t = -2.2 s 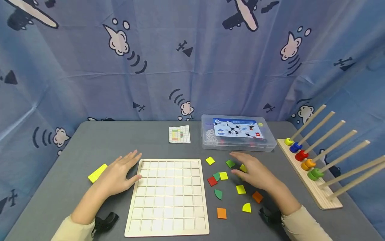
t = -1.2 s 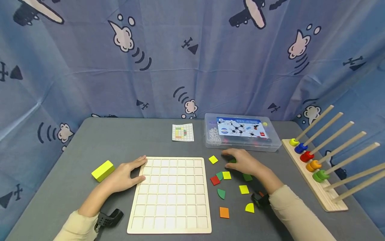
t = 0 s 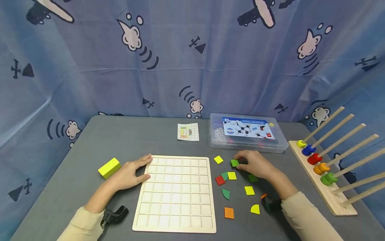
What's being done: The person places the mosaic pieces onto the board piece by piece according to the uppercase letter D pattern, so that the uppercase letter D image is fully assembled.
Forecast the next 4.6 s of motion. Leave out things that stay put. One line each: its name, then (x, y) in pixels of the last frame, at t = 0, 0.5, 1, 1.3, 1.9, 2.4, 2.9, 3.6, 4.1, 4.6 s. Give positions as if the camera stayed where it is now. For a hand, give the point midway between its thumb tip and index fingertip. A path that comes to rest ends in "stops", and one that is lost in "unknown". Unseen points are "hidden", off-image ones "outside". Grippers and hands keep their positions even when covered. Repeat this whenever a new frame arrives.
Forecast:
green square tile: (235, 163) (194, 163) (165, 165) (161, 167) stops
green square tile: (253, 178) (253, 178) (253, 178) (253, 178) (253, 178) (253, 178) (253, 178) (252, 177) (246, 175) (214, 172)
right hand: (241, 163) (201, 163) (171, 165) (168, 168) (168, 167) (199, 163) (248, 169) (258, 179) (251, 176) (219, 173)

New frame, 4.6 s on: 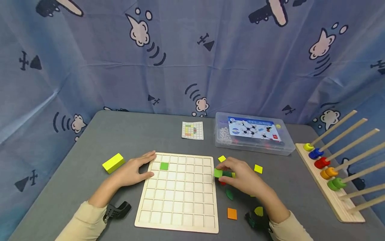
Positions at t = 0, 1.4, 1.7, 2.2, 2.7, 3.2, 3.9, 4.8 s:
green square tile: (218, 173) (173, 167) stops
yellow square tile: (222, 159) (222, 159) (222, 159) (222, 159) (222, 159) (222, 159) (206, 163) (181, 166)
right hand: (223, 174) (178, 169) (180, 167) (207, 159) (229, 158) (229, 160) (213, 165) (188, 168)

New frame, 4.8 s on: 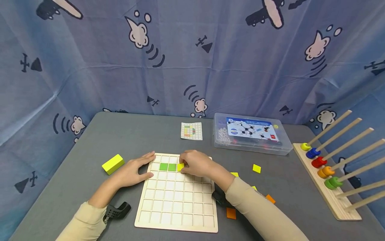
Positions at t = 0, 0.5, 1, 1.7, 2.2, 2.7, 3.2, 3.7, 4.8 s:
dark green quarter-circle tile: (228, 176) (228, 176) (228, 176) (227, 176) (228, 173) (228, 172) (209, 172) (191, 176) (188, 176)
right hand: (187, 168) (188, 167) (218, 162) (231, 178) (232, 171) (232, 168) (214, 168) (195, 173) (206, 171)

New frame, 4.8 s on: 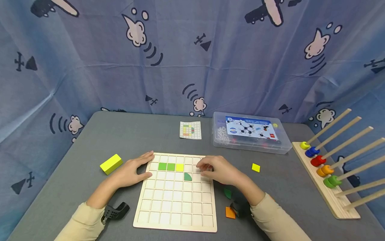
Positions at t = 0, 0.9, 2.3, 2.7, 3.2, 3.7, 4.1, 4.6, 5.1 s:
red square tile: hidden (221, 179) (190, 185) stops
right hand: (205, 171) (227, 179) (196, 186) (194, 186) (206, 181) (231, 188) (230, 193) (235, 194) (234, 192)

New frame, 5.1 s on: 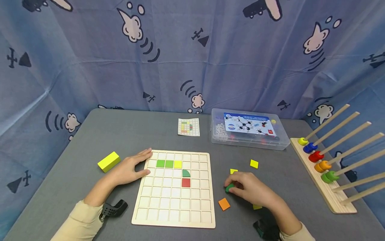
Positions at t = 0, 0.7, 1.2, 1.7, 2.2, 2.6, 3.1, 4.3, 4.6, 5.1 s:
dark green quarter-circle tile: (229, 187) (218, 183) (203, 184) (192, 192) (185, 192) stops
yellow quarter-circle tile: (257, 207) (257, 207) (257, 207) (257, 207) (257, 207) (257, 207) (257, 207) (256, 203) (256, 203) (242, 200)
right hand: (232, 188) (221, 183) (207, 186) (197, 193) (190, 192) (189, 194) (202, 190) (258, 205) (257, 206) (243, 200)

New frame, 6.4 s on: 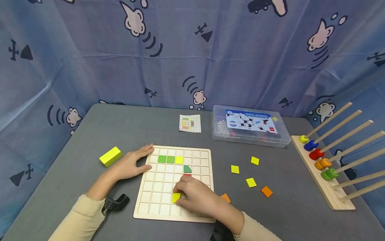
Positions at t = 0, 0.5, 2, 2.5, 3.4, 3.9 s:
orange square tile: (226, 198) (226, 198) (224, 199) (217, 195) (170, 196) (166, 197)
right hand: (183, 197) (182, 198) (230, 201) (223, 196) (177, 196) (172, 197)

